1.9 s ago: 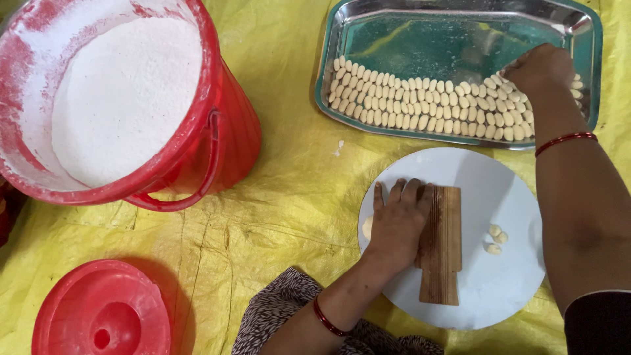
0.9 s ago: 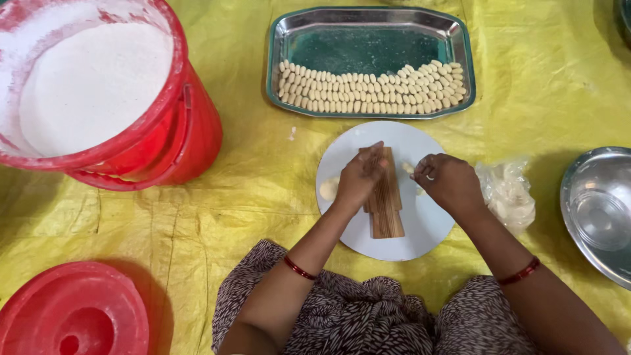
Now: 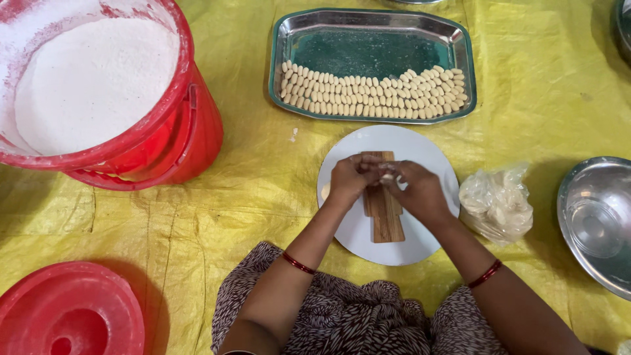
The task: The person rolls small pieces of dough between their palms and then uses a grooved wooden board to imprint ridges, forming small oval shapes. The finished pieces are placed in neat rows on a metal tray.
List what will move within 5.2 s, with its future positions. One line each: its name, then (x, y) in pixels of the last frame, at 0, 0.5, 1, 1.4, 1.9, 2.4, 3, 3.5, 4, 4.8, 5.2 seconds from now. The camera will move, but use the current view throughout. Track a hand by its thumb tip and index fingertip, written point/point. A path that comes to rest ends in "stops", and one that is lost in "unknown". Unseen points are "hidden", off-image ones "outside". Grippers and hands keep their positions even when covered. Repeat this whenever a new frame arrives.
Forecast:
small dough piece: (386, 177) (378, 177) hidden hidden hidden (365, 199) (387, 169) (382, 174) (377, 178) (378, 160) (426, 71)
left hand: (379, 172)/(381, 162) (372, 149)/(395, 136) (370, 157)/(399, 149) (357, 158)/(397, 147) (354, 158)/(392, 148) (342, 154)/(376, 158) (330, 132)/(340, 124) (380, 211)/(371, 147) (382, 214)/(371, 145) (383, 216)/(368, 146) (383, 221)/(372, 152)
right hand: (385, 180)/(387, 167) (389, 172)/(381, 151) (348, 196)/(339, 148) (327, 219)/(325, 162) (329, 201)/(341, 144) (368, 188)/(353, 158) (382, 173)/(387, 168) (383, 185)/(382, 181) (377, 181)/(384, 154) (386, 163)/(385, 153) (424, 70)/(435, 71)

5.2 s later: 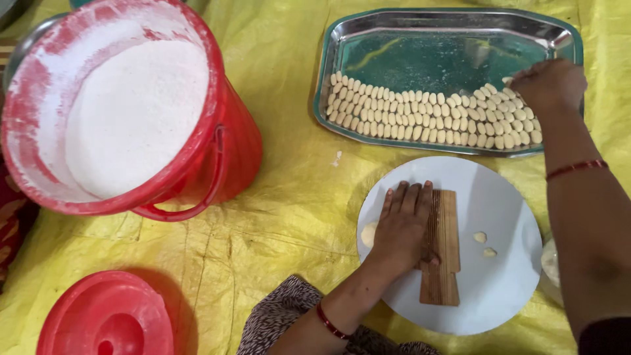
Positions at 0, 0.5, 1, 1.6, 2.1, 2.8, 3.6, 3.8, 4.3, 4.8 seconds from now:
small dough piece: (480, 238) (480, 238) (480, 238) (473, 230) hidden hidden (411, 244) (410, 248) (449, 210) (444, 210)
left hand: (434, 265)/(427, 184) (436, 266)/(429, 185) (437, 266)/(430, 184) (441, 212)/(438, 180) (390, 186)/(426, 169) (401, 194)/(437, 178) (390, 181)/(449, 194) (378, 175)/(457, 178) (443, 195)/(431, 171) (428, 243)/(421, 172)
right hand: (507, 79)/(522, 80) (496, 69)/(507, 68) (511, 73)/(505, 73) (469, 226)/(472, 217) (377, 232)/(378, 187) (379, 226)/(398, 174) (448, 187)/(397, 183) (423, 243)/(420, 223) (441, 214)/(440, 202) (435, 216)/(440, 209)

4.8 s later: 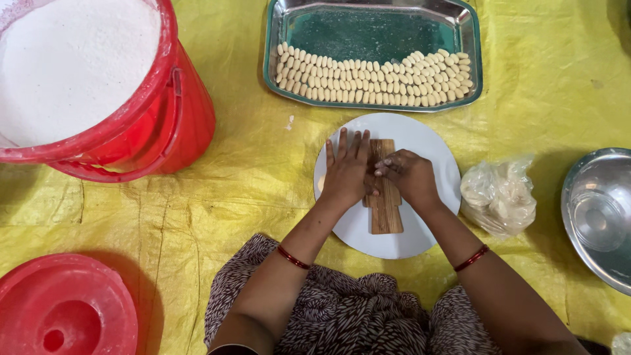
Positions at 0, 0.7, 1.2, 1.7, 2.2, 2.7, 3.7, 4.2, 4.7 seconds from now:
small dough piece: (386, 161) (381, 164) (382, 156) (426, 67) (426, 53) (429, 56) hidden hidden hidden
left hand: (375, 195)/(364, 133) (377, 197)/(368, 129) (378, 197)/(364, 130) (378, 201)/(364, 133) (379, 203)/(364, 134) (378, 203)/(365, 135) (359, 157)/(412, 148) (355, 152)/(395, 138) (361, 155)/(391, 156)
right hand: (380, 171)/(383, 164) (379, 166)/(385, 133) (384, 164)/(385, 148) (425, 71)/(426, 66) (433, 34)/(442, 38) (433, 48)/(443, 48) (342, 209)/(336, 155) (333, 193)/(339, 129) (318, 209)/(312, 154)

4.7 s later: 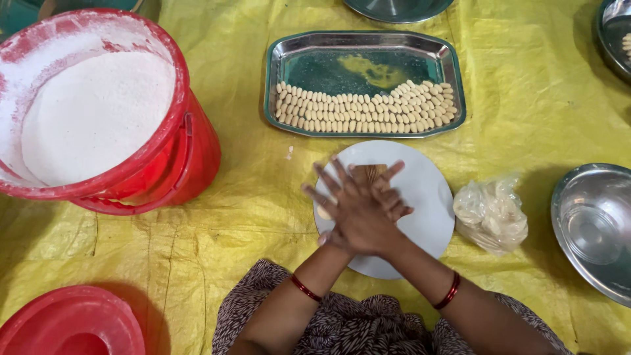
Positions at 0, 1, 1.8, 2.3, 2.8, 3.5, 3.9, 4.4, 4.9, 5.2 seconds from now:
small dough piece: hidden (358, 205) (377, 193) (377, 178) (377, 185) (398, 138) (422, 84) (424, 86) hidden hidden
left hand: (357, 180)/(385, 180) (323, 157)/(356, 149) (379, 219)/(359, 154) (380, 219)/(358, 153) (381, 221)/(357, 155) (378, 228)/(359, 161) (378, 228)/(359, 163) (380, 226)/(362, 160) (357, 182)/(355, 158) (314, 179)/(311, 166)
right hand: (318, 233)/(311, 181) (360, 207)/(362, 199) (373, 196)/(383, 173) (376, 174)/(383, 161) (381, 199)/(381, 176) (400, 141)/(401, 137) (420, 82)/(431, 80) (421, 82)/(431, 80) (511, 284)/(518, 283) (550, 351)/(558, 351)

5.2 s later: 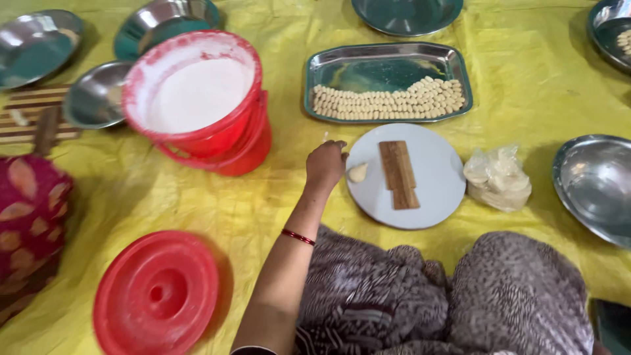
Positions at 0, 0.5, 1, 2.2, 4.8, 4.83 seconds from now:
left hand: (346, 156)/(343, 147) (398, 263)/(380, 252) (407, 251)/(383, 249) (369, 226)/(367, 215) (353, 173)/(357, 167) (354, 173)/(358, 167)
right hand: (568, 308)/(578, 311) (538, 279)/(541, 272) (593, 280)/(571, 251) (441, 169)/(437, 171) unknown

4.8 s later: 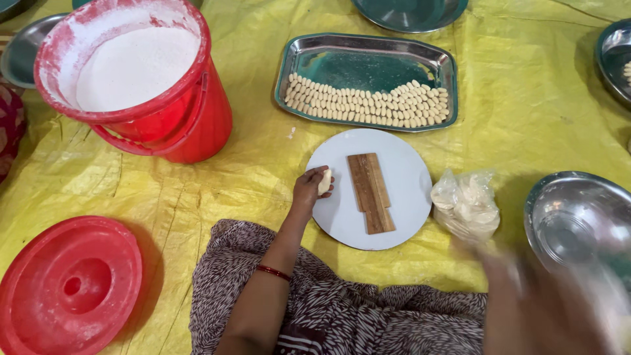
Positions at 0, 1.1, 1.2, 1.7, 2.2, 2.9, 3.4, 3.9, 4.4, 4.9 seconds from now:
larger lump of dough: (324, 181) (347, 197) (348, 200) (342, 208) (339, 205) (324, 188) (331, 189) (340, 198) (342, 201) (343, 195)
left hand: (321, 175)/(327, 169) (355, 188)/(358, 184) (357, 188)/(362, 196) (357, 193)/(355, 211) (354, 194)/(349, 208) (328, 170)/(334, 182) (333, 171)/(339, 173) (340, 173)/(345, 178) (356, 183)/(357, 196) (349, 190)/(343, 204)

